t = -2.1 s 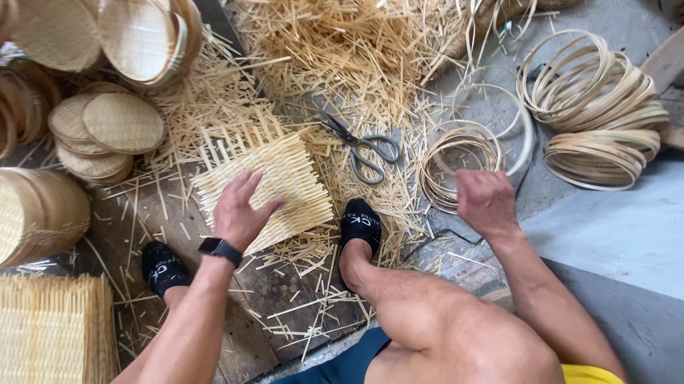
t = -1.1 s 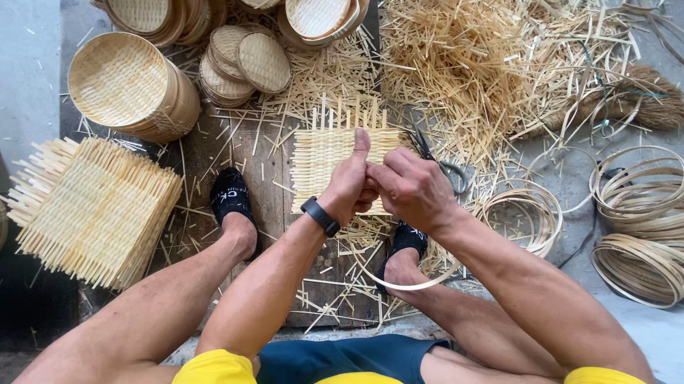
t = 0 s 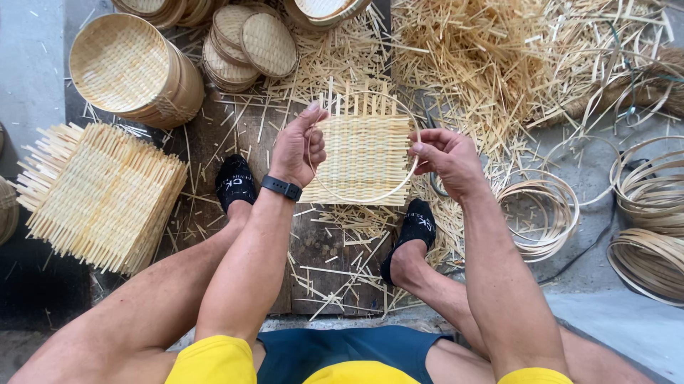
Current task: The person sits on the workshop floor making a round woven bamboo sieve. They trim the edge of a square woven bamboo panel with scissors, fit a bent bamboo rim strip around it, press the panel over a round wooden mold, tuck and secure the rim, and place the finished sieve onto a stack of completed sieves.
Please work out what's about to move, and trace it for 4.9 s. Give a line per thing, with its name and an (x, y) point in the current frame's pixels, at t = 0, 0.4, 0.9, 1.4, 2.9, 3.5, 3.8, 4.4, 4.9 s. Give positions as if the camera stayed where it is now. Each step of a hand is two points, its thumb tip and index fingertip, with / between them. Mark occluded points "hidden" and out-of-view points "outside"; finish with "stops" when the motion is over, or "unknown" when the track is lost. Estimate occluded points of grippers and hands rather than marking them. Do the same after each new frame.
bamboo rim ring: (363, 147) (356, 165) (354, 162) (355, 165) (361, 163) (356, 169) (364, 145) (356, 168) (360, 169)
large metal scissors: (433, 160) (433, 160) (433, 160) (433, 160) (433, 160) (433, 160) (433, 160) (440, 160) (445, 187)
left hand: (315, 111)/(321, 122) (319, 151)/(314, 148) (315, 153)/(312, 148) (318, 153)/(314, 148) (356, 128)/(360, 126) (355, 124)/(352, 133) (368, 143)/(358, 112) (367, 198)/(366, 149) (373, 200)/(382, 157)
right hand: (416, 145)/(413, 139) (394, 160)/(398, 154) (394, 161)/(397, 157) (394, 163)/(398, 157) (337, 192)/(338, 164) (370, 121)/(361, 127) (495, 110)/(498, 114) (440, 189)/(459, 166) (432, 206)/(448, 206)

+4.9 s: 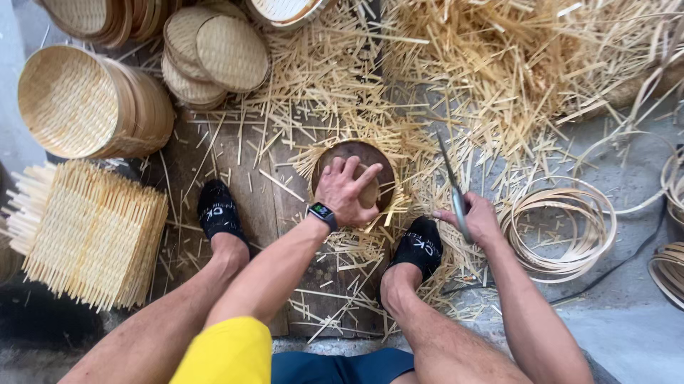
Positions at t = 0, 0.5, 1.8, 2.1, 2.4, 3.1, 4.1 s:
large metal scissors: (455, 192) (415, 163) (426, 167) (417, 169) (420, 171) (416, 166) (408, 164)
left hand: (371, 212)/(379, 166) (374, 199)/(349, 148) (372, 202)/(352, 152) (373, 205)/(359, 156) (362, 210)/(364, 158) (376, 195)/(335, 151) (372, 210)/(369, 158)
right hand: (440, 211)/(460, 209) (424, 182)/(449, 168) (436, 183)/(458, 168) (434, 178)/(450, 175) (441, 169)/(449, 172) (433, 172)/(447, 166) (426, 176)/(443, 167)

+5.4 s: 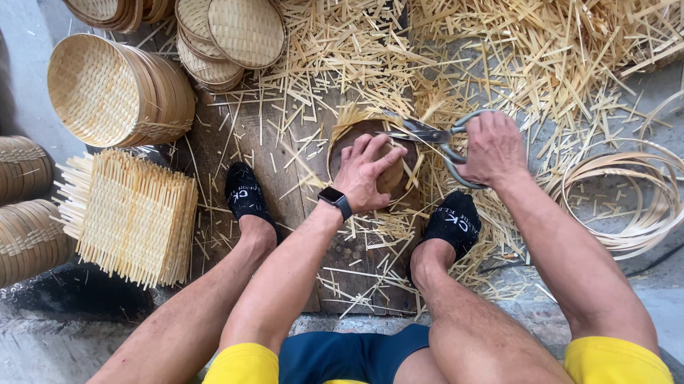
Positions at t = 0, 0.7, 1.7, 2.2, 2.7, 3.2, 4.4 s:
bamboo rim ring: (373, 158) (372, 155) (371, 162) (371, 165) (389, 168) (387, 172) (390, 160)
large metal scissors: (440, 139) (436, 136) (443, 130) (442, 138) (512, 110) stops
round wooden mold: (375, 161) (375, 158) (373, 165) (375, 166) (388, 176) (388, 176) (391, 162)
left hand: (384, 197)/(405, 151) (393, 193)/(385, 135) (382, 206)/(403, 164) (364, 204)/(398, 180) (379, 134)/(359, 114) (389, 129)/(375, 126) (373, 192)/(373, 190)
right hand: (457, 152)/(479, 135) (464, 138)/(473, 140) (471, 136)/(488, 143) (464, 142)/(475, 138) (479, 151)/(501, 133) (420, 160)/(426, 161) (417, 186)/(416, 185)

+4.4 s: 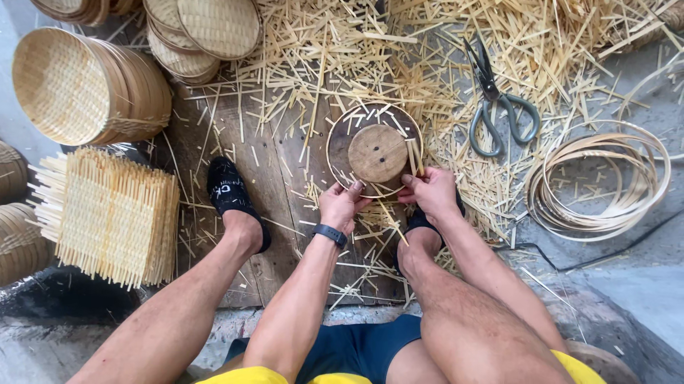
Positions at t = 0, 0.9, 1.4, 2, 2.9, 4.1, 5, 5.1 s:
woven bamboo panel: hidden (391, 144) (342, 129) (353, 140) (58, 84) (56, 92) stops
bamboo rim ring: (375, 150) (391, 144) (342, 129) (354, 140) (67, 82) hidden hidden hidden
round wooden mold: (376, 153) (397, 161) (464, 152) (465, 155) (455, 157) (576, 232) (626, 249) (624, 273)
left hand: (360, 183)/(359, 181) (381, 152)/(376, 137) (301, 150)/(311, 143) (315, 189)/(335, 176) (125, 115)/(130, 106) (77, 204)/(53, 183) (122, 286)/(107, 272) (113, 278)/(99, 265)
right hand: (403, 176)/(403, 175) (376, 174)/(406, 149) (487, 167)/(469, 151) (485, 171)/(474, 149) (474, 169)/(459, 145) (556, 259)/(535, 215) (611, 265)/(595, 224) (519, 269)/(506, 234)

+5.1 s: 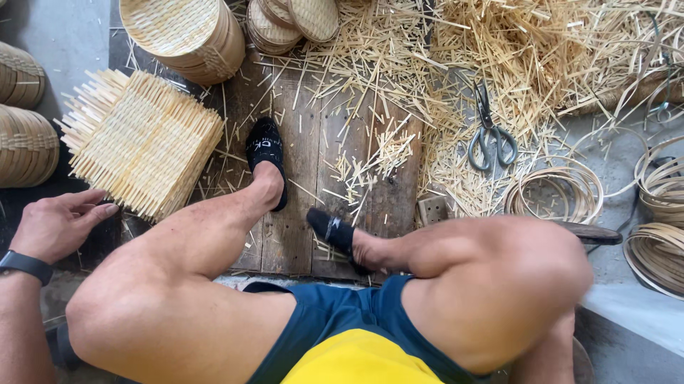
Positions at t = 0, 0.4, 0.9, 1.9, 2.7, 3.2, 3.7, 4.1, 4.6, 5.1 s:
round wooden mold: (588, 234) (579, 241) (568, 249) (417, 139) (380, 145) hidden hidden hidden hidden hidden
woven bamboo panel: (141, 142) (141, 142) (141, 142) (144, 136) (306, 70) (386, 131) (382, 136) (382, 135) (375, 131) (387, 126)
left hand: (112, 209)/(97, 195) (140, 206)/(129, 188) (139, 214)/(126, 198) (199, 176)/(166, 155) (296, 111)/(303, 101) (365, 159)/(354, 122) (346, 146)/(329, 133) (359, 178)/(387, 152) (354, 180)/(378, 149) (417, 127)/(401, 107)
right hand: (508, 245)/(495, 223) (448, 158)/(440, 144) (537, 255)/(528, 236) (434, 147)/(428, 138) (417, 156)/(412, 153) (409, 151)/(415, 145) (413, 150)/(417, 142) (414, 150)/(418, 142) (510, 171)/(516, 170) (515, 199)/(512, 196)

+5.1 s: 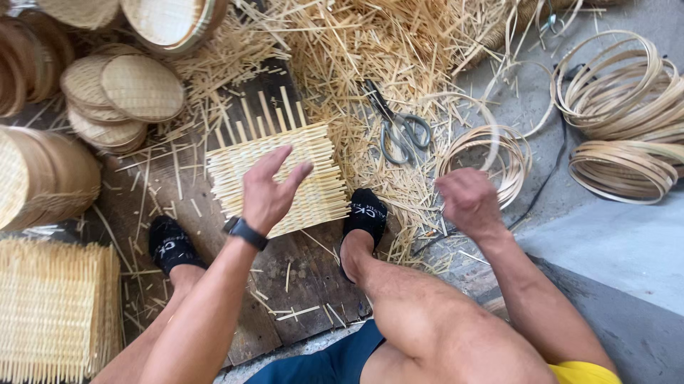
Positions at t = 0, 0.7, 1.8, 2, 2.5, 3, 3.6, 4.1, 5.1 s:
woven bamboo panel: (278, 179) (278, 179) (278, 179) (278, 179) (278, 179) (278, 179) (278, 179) (278, 179) (287, 162)
bamboo rim ring: (454, 139) (350, 244) (304, 197) (296, 191) (290, 171) (289, 180) (289, 177) (293, 177) (299, 180)
left hand: (311, 165)/(289, 145) (257, 140)/(310, 183) (247, 151)/(239, 177) (228, 146)/(234, 171) (238, 168)/(237, 168) (249, 183)/(240, 179) (248, 184)/(241, 182) (253, 187)/(244, 184) (279, 148)/(280, 144)
right hand: (441, 185)/(438, 184) (310, 206)/(306, 198) (328, 136)/(347, 162) (335, 125)/(335, 157) (331, 152)/(333, 147) (328, 164)/(329, 158) (327, 157)/(327, 151) (330, 159)/(332, 152) (287, 224)/(266, 192)

